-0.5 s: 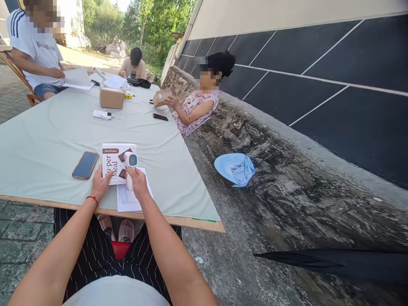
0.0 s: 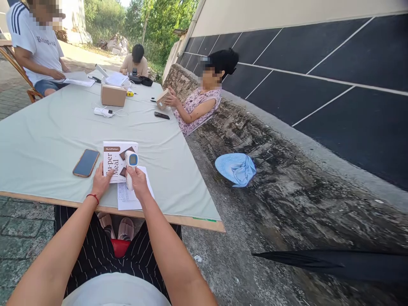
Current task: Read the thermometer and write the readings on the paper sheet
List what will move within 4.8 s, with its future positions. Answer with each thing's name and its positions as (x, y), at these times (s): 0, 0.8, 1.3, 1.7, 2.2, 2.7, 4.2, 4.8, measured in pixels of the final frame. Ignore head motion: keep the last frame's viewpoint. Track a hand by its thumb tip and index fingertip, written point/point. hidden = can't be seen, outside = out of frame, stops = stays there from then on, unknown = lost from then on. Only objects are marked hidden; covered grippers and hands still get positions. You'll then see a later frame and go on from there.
white Super Meal chocolate box: (119, 160) (120, 161) (120, 160) (122, 159) (124, 138) (130, 146) stops
white and blue infrared thermometer: hidden (138, 172) (156, 183) (164, 184) (159, 184) (165, 190) stops
black pen: (141, 184) (141, 184) (141, 184) (141, 184) (141, 184) (141, 184) (144, 194) (150, 196)
left hand: (113, 169)/(108, 161) (114, 170)/(107, 162) (113, 169)/(108, 161) (116, 167)/(110, 160) (120, 153)/(113, 146) (118, 160)/(111, 149) (132, 205)/(125, 180) (128, 192)/(122, 177)

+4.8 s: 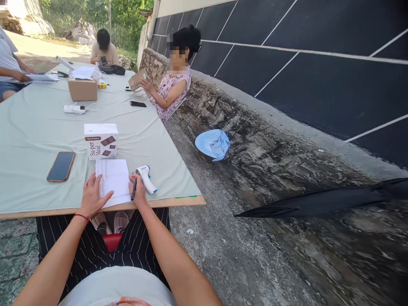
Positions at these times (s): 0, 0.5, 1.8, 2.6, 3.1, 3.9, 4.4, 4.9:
black pen: (134, 189) (136, 190) (126, 181) (126, 184) stops
left hand: (111, 190)/(103, 176) (110, 192)/(102, 177) (114, 199)/(112, 189) stops
right hand: (131, 183)/(130, 178) (131, 182)/(131, 178) (115, 183)/(115, 182) (115, 184)/(115, 185) stops

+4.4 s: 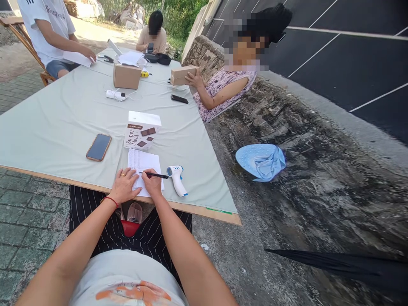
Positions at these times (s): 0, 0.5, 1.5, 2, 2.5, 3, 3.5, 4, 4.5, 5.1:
white Super Meal chocolate box: (142, 131) (142, 131) (142, 131) (142, 131) (142, 131) (142, 131) (144, 130) (141, 134) (141, 140) (141, 139)
white and blue infrared thermometer: (177, 179) (177, 179) (177, 179) (177, 179) (177, 179) (177, 179) (176, 176) (172, 168) (148, 159) (146, 159)
left hand: (140, 188)/(139, 177) (140, 188)/(139, 177) (140, 188)/(139, 177) (140, 188)/(140, 177) (140, 188)/(139, 177) (131, 158)/(123, 151) (135, 147)/(129, 131) (134, 144)/(131, 138) (128, 147)/(127, 145) (129, 148)/(126, 143)
right hand: (144, 173)/(143, 173) (144, 173)/(143, 174) (145, 173)/(144, 174) (146, 173)/(145, 174) (149, 171)/(148, 172) (154, 169)/(147, 160) (172, 180)/(181, 174) (168, 171)/(169, 171) (143, 162)/(141, 162) (142, 162)/(145, 155)

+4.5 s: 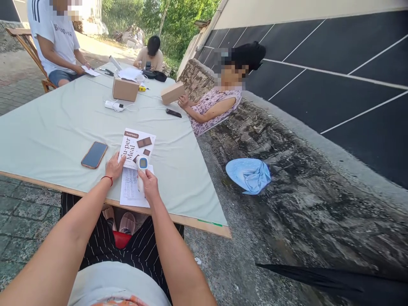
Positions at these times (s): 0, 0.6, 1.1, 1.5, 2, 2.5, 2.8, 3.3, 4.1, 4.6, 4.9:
white and blue infrared thermometer: (143, 168) (142, 168) (141, 171) (165, 181) (169, 184) (173, 191) stops
black pen: (139, 184) (139, 184) (139, 184) (139, 184) (139, 184) (148, 186) (154, 187) (154, 188) (149, 188) stops
right hand: (139, 171)/(136, 171) (138, 171)/(141, 164) (138, 173)/(137, 169) (159, 186)/(157, 179) (167, 189)/(172, 182) (147, 180)/(144, 174) (150, 181)/(150, 177) (142, 181)/(142, 183) (140, 185)/(139, 186) stops

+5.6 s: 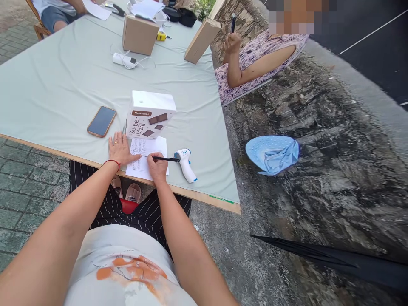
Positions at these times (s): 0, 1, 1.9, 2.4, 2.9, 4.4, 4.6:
white and blue infrared thermometer: (186, 164) (186, 164) (186, 164) (185, 159) (166, 150) (151, 139) (155, 141)
left hand: (139, 155)/(124, 134) (140, 155)/(125, 134) (138, 155)/(123, 134) (132, 141)/(119, 121) (131, 127)/(127, 121) (131, 130)/(124, 118) unknown
right hand: (150, 156)/(149, 157) (151, 156)/(151, 158) (156, 153)/(152, 147) (170, 156)/(178, 148) (163, 153)/(163, 150) (147, 142)/(151, 137) (151, 145)/(157, 139)

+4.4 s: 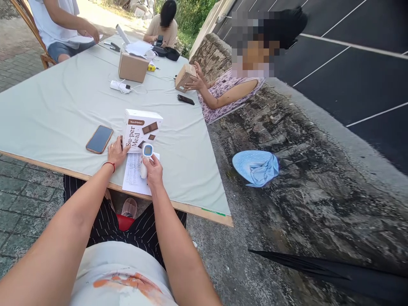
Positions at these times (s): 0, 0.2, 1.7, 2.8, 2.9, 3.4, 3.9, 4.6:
white and blue infrared thermometer: (147, 156) (151, 158) (175, 172) stops
right hand: (144, 158)/(147, 153) (147, 162)/(152, 155) (150, 168)/(146, 165) (143, 172)/(141, 172) stops

